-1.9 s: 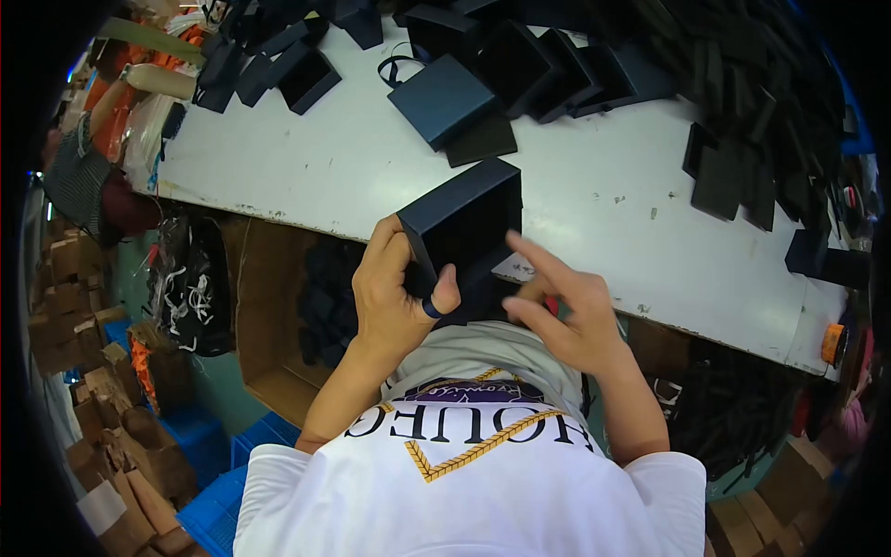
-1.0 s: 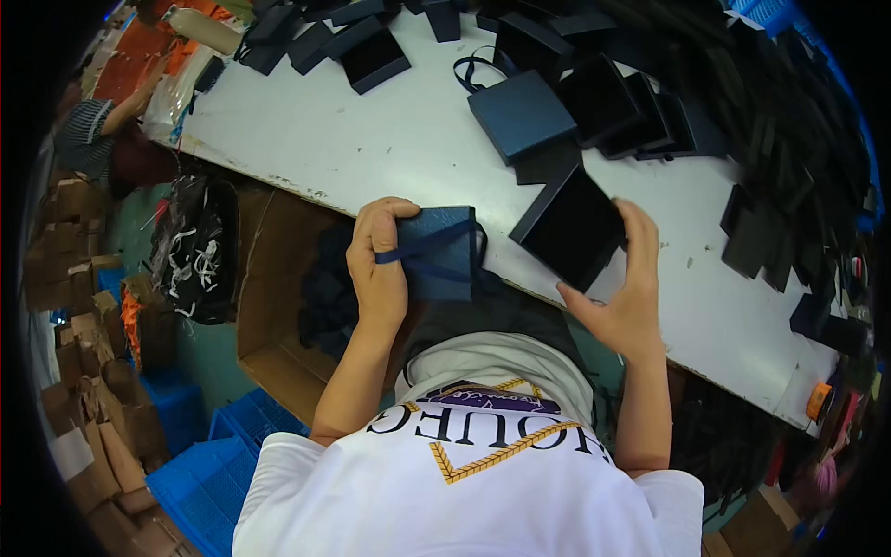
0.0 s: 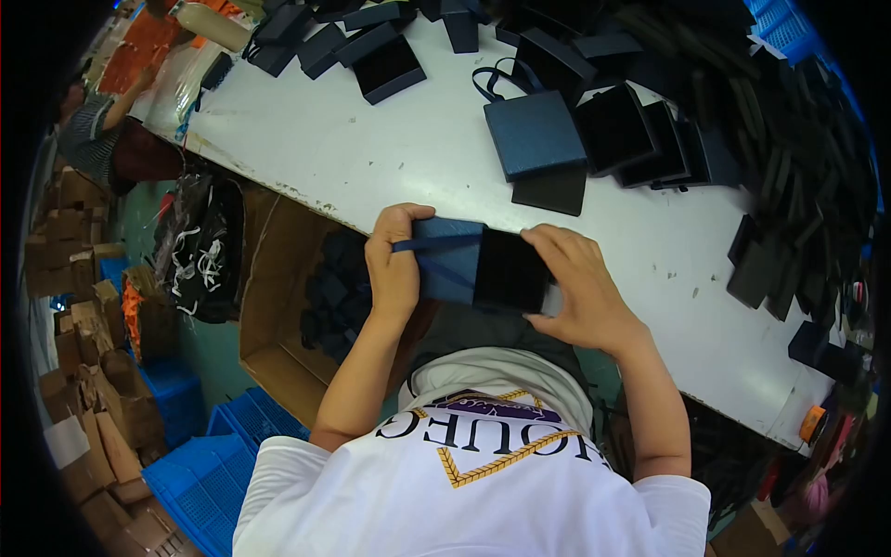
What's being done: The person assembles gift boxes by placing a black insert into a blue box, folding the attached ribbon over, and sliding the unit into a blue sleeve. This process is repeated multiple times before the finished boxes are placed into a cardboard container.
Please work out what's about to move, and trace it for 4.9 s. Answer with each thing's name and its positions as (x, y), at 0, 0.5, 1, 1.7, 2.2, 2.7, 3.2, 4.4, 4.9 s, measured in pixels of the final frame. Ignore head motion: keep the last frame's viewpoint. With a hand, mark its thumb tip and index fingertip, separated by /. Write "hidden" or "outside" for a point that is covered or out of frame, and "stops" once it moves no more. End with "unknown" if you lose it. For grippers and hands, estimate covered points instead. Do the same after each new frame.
blue sleeve with ribbon handles: (447, 260) (421, 266) hidden hidden hidden hidden hidden hidden hidden
blue sleeve with ribbon handles: (535, 135) (535, 135) (518, 167) (522, 275) (443, 255) (440, 244) (468, 254) (449, 243) (415, 255)
navy box tray with black insert: (615, 128) (615, 128) (615, 128) (615, 128) (615, 128) (615, 128) (609, 124) (585, 301) (481, 203)
left hand: (395, 208)/(425, 213) (376, 230)/(403, 228) (384, 253)/(369, 226) (482, 237)/(474, 221) (467, 300)/(437, 295) (444, 294)/(414, 301) (462, 305)/(440, 301) (444, 302)/(414, 291) (412, 305)/(382, 303)
right hand: (534, 313)/(528, 233) (401, 327)/(433, 193) (498, 216)/(550, 139) (504, 319)/(555, 262) (470, 339)/(473, 272) (597, 225)/(606, 199) (601, 172)/(653, 117) (611, 324)/(592, 251) (497, 246)/(521, 168)

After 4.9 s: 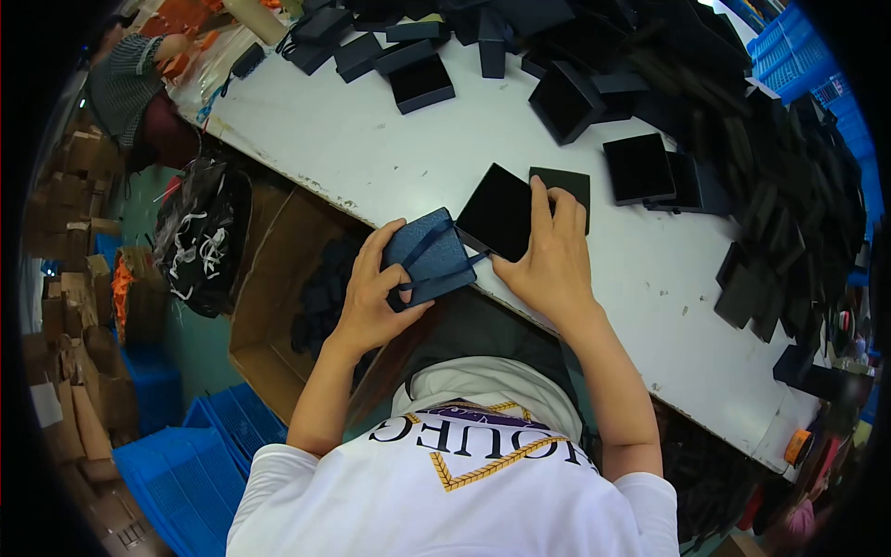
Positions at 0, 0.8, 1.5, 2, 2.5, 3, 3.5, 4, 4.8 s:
blue sleeve with ribbon handles: (429, 256) (429, 260) (451, 277) (400, 270) hidden hidden hidden hidden hidden
navy box tray with black insert: (497, 213) (500, 252) (510, 269) hidden hidden hidden hidden hidden hidden
navy box tray with black insert: (567, 102) (567, 102) (567, 102) (567, 102) (570, 111) (640, 291) (646, 273) (646, 273) (641, 284)
blue sleeve with ribbon handles: (493, 45) (493, 45) (493, 45) (493, 45) (493, 45) (474, 70) (434, 217) (443, 228) (458, 237)
left hand: (424, 302)/(397, 295) (420, 302)/(387, 263) (454, 317)/(427, 277) (416, 311)/(368, 276) (442, 103)/(420, 69) (449, 57)/(441, 47) (411, 204)/(401, 191) (474, 176)/(470, 170) (448, 275)/(429, 250)
right hand: (509, 252)/(539, 182) (516, 288)/(502, 209) (483, 304)/(543, 190) (458, 235)/(486, 156) (605, 107)/(605, 92) (671, 292)/(672, 279) (605, 299)/(608, 275) (463, 296)/(436, 255) (627, 315)/(637, 260)

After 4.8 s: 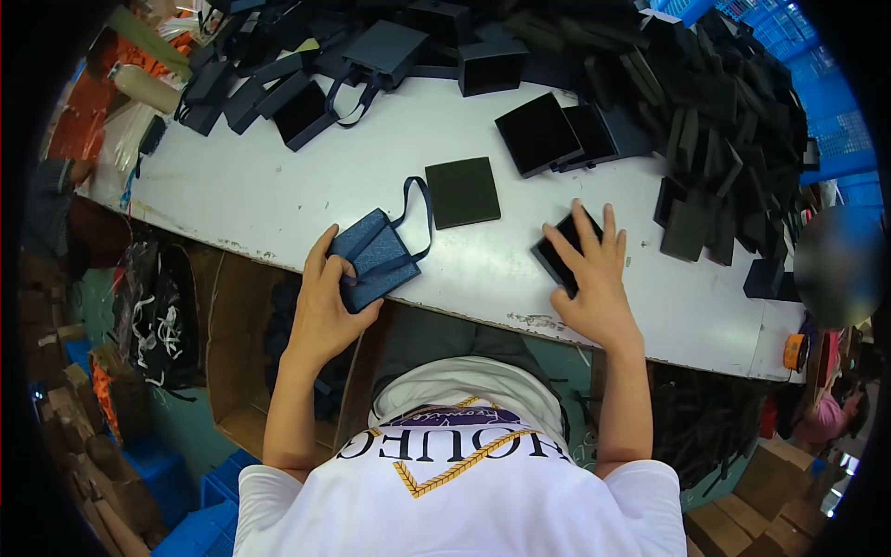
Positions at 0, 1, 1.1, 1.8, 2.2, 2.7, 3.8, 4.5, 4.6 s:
navy box tray with black insert: (568, 251) (370, 250) (380, 255) hidden hidden hidden hidden hidden hidden
blue sleeve with ribbon handles: (372, 259) (332, 276) (336, 281) (265, 344) hidden hidden hidden hidden hidden
blue sleeve with ribbon handles: (386, 52) (386, 52) (386, 52) (370, 53) (376, 129) (417, 253) (377, 278) (374, 305) (382, 311)
navy box tray with black insert: (537, 134) (537, 134) (537, 134) (537, 134) (537, 134) (537, 134) (434, 228) (433, 286) (435, 294)
left hand: (373, 298)/(345, 281) (341, 317)/(304, 289) (341, 321)/(306, 290) (291, 359)/(236, 347) (345, 292)/(307, 268) (426, 301)/(417, 258) (379, 321)/(343, 297) (378, 342)/(346, 303) (390, 347)/(357, 307)
right hand: (563, 286)/(558, 228) (398, 280)/(361, 214) (408, 284)/(365, 221) (378, 79)/(347, 49) (395, 117)/(387, 100) (468, 249)/(447, 248) (453, 266)/(456, 176) (464, 316)/(411, 253) (454, 326)/(405, 257)

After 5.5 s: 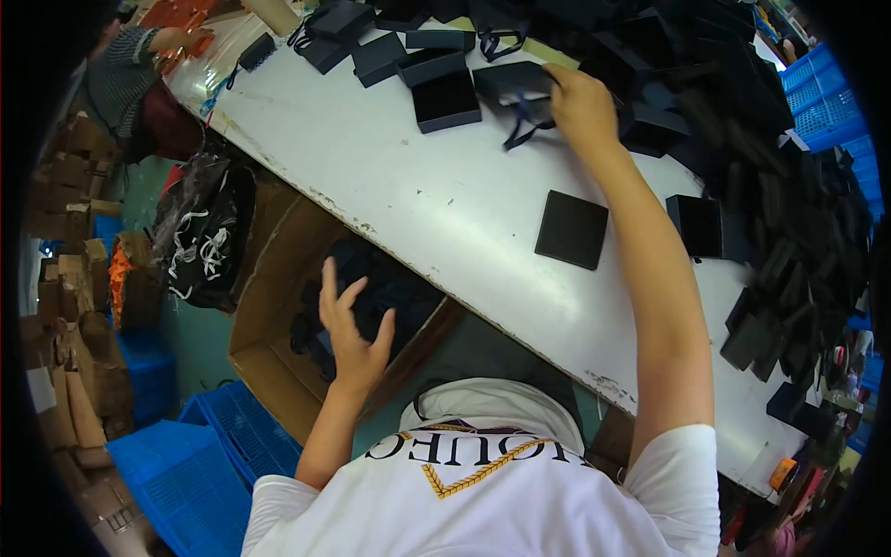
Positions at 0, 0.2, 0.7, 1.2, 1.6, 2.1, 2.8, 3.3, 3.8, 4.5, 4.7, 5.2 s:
blue sleeve with ribbon handles: (515, 91) (556, 213) (589, 323) (567, 322) (569, 337) (557, 323) (551, 316) (543, 337) (471, 321) hidden hidden hidden
navy box tray with black insert: (695, 226) (695, 226) (695, 226) (695, 258) (665, 299) (660, 285) (629, 296) (614, 356) hidden hidden hidden hidden
navy box tray with black insert: (653, 130) (653, 130) (653, 130) (653, 130) (653, 130) (653, 130) (653, 130) (653, 130) (653, 130) (651, 237) (656, 295) (655, 299)
left hand: (386, 312)/(361, 279) (480, 315)/(454, 265) (588, 352)/(622, 318) (529, 368)/(526, 362) (528, 356)/(522, 346) (535, 362)/(529, 330) (536, 353)/(521, 327) (521, 369)/(516, 337) (487, 358)/(450, 326) (483, 209)/(485, 174) (548, 115)/(552, 69) (564, 25)/outside
right hand: (554, 87)/(545, 63) (615, 211)/(597, 180) (627, 375)/(625, 347) (671, 276)/(683, 278) (669, 336)/(676, 331) (657, 318)/(690, 259) (619, 325)/(662, 272) (601, 382)/(614, 314) (505, 360)/(519, 262) (683, 221)/(683, 215) (686, 281)/(685, 275) (704, 286)/(695, 278)

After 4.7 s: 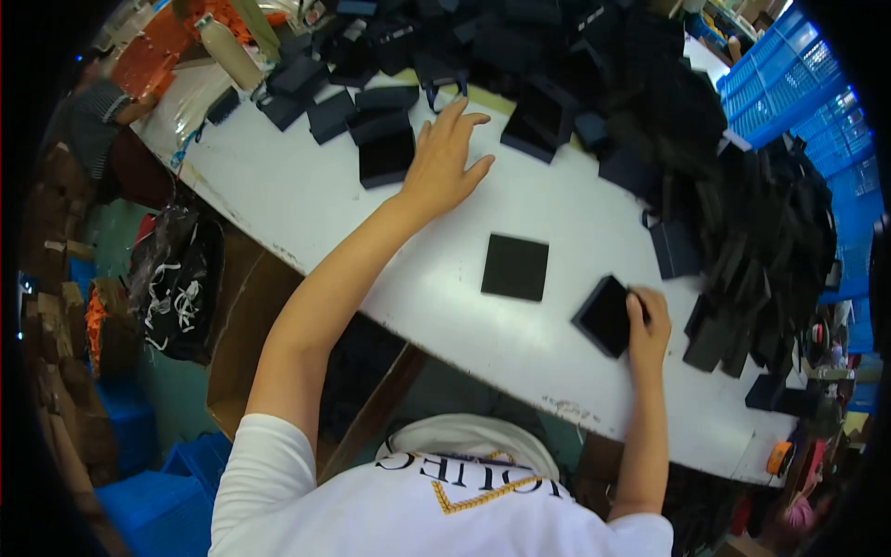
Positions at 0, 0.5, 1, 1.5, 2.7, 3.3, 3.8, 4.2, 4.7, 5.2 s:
blue sleeve with ribbon handles: hidden hidden hidden hidden (523, 1) (458, 99) (519, 204) (520, 205) (407, 299) (394, 321)
blue sleeve with ribbon handles: hidden hidden hidden hidden (591, 5) (505, 137) (574, 228) stops
blue sleeve with ribbon handles: hidden hidden hidden hidden hidden (503, 81) (543, 138) (524, 139) stops
left hand: (483, 162)/(483, 118) (499, 70)/(514, 30) (421, 28)/(426, 15) (391, 29)/(382, 12) outside (521, 49)/(521, 50) (541, 166)/(577, 102) (520, 223)/(536, 138) (421, 338)/(399, 247) (425, 292)/(416, 278)
right hand: (634, 298)/(633, 293) (653, 300)/(645, 294) (651, 302)/(642, 298) (649, 300)/(643, 296) (647, 303)/(643, 298) (648, 299)/(643, 294) (648, 301)/(644, 295) (648, 301)/(646, 294) (663, 311)/(669, 301) (424, 371)/(410, 340)

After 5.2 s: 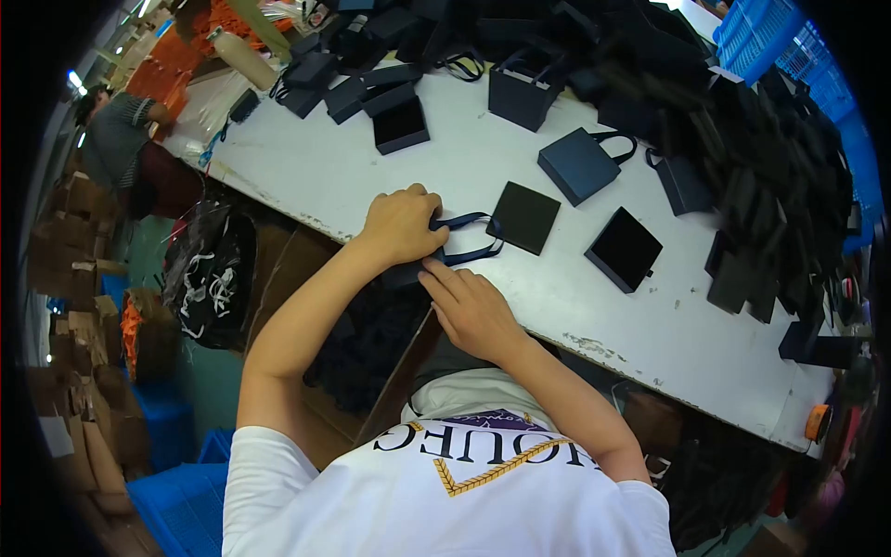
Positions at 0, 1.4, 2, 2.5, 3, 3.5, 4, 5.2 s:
navy box tray with black insert: (624, 249) (450, 234) (461, 276) hidden hidden hidden hidden hidden
blue sleeve with ribbon handles: (411, 262) (399, 270) (404, 284) (386, 303) hidden hidden hidden hidden
blue sleeve with ribbon handles: (522, 95) (522, 95) (522, 95) (522, 95) (522, 95) (540, 117) (494, 266) (484, 253)
black square foam pad: (523, 217) (523, 217) (523, 217) (523, 217) (556, 247) (648, 245) (673, 252) (673, 252)
left hand: (439, 234)/(431, 225) (402, 311)/(375, 304) (400, 321)/(385, 284) (403, 334)/(364, 282) (453, 180)/(444, 142) (512, 128)/(503, 110) (486, 257)/(479, 237) (482, 292)/(459, 276)
right hand: (441, 310)/(426, 276) (460, 267)/(467, 197) (480, 309)/(443, 243) (406, 313)/(403, 235) (549, 276)/(561, 230) (627, 272)/(651, 241) (507, 283)/(559, 216) (678, 67)/(689, 44)

